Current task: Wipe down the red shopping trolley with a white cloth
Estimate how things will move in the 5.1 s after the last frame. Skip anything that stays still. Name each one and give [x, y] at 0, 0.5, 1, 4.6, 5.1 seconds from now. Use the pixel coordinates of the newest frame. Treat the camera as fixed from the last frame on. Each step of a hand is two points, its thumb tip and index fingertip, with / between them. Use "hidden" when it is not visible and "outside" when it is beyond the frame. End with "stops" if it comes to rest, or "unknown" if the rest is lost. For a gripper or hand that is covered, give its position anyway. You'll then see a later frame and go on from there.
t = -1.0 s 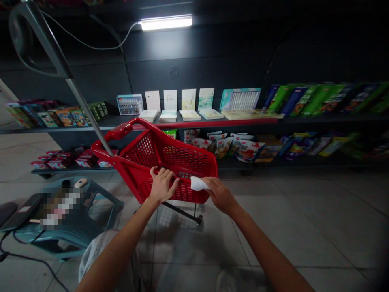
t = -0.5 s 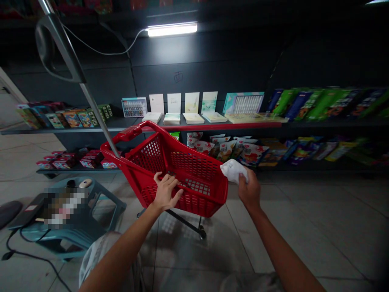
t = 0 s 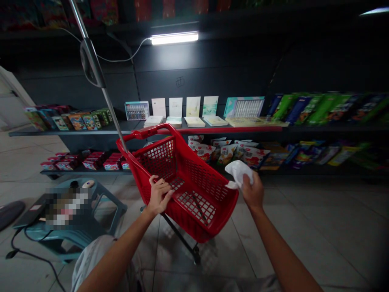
white cloth: [239, 173] [230, 173] [222, 179] hidden [164, 173]
left hand: [171, 190]/[169, 198] [151, 181]/[154, 194] unknown
right hand: [244, 175]/[244, 171] [237, 174]/[235, 171] [231, 177]/[228, 177] unknown

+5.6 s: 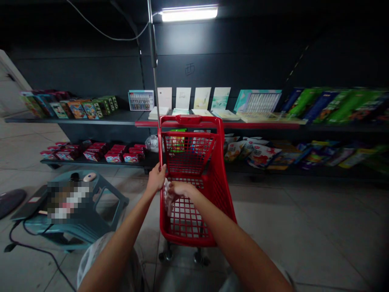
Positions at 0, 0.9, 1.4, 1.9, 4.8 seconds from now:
red shopping trolley: [193, 182] [194, 192] [191, 190] [189, 189] [189, 187]
white cloth: hidden hidden [192, 138] [188, 167] hidden

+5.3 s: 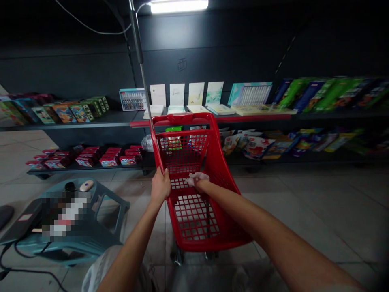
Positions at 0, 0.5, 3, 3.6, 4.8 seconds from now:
red shopping trolley: [194, 185] [196, 185] [195, 185] [197, 177] [216, 165]
white cloth: hidden hidden hidden [262, 157] [212, 184]
left hand: [166, 170]/[167, 170] [166, 170]/[167, 169] [246, 235]/[231, 227] [226, 241]/[221, 224] [181, 192]/[182, 194]

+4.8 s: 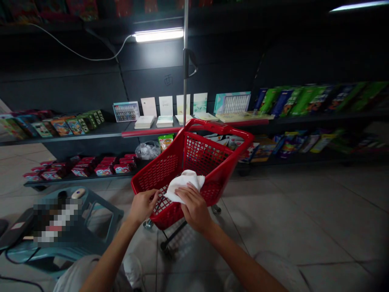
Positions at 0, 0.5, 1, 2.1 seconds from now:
red shopping trolley: [191, 169] [192, 170] [198, 166] [199, 166]
white cloth: [184, 185] [211, 166] [192, 177] [207, 184]
left hand: [159, 193]/[162, 196] [172, 198]/[166, 209] [174, 202]/[170, 202] [174, 187]/[167, 201]
right hand: [184, 202]/[174, 193] [213, 182]/[203, 171] [193, 191]/[183, 180] [205, 188]/[201, 184]

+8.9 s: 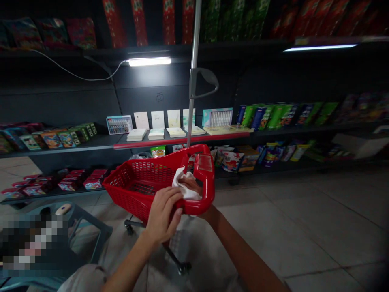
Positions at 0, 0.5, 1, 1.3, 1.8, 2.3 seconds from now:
red shopping trolley: [163, 182] [152, 183] [159, 185] [165, 182] [167, 183] hidden
white cloth: hidden hidden [209, 186] [240, 163] [204, 167] [166, 212]
left hand: [179, 210]/[183, 197] [178, 208]/[169, 209] [178, 215]/[169, 211] [178, 215]/[171, 210] [177, 215]/[169, 207] unknown

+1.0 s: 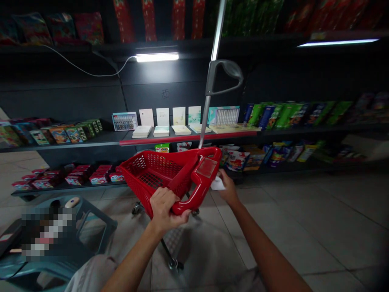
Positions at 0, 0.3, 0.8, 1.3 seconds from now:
white cloth: [218, 183] [250, 161] [214, 164] [179, 207]
right hand: [218, 176]/[219, 170] [252, 161]/[250, 155] [218, 167]/[214, 160] [189, 210]/[184, 206]

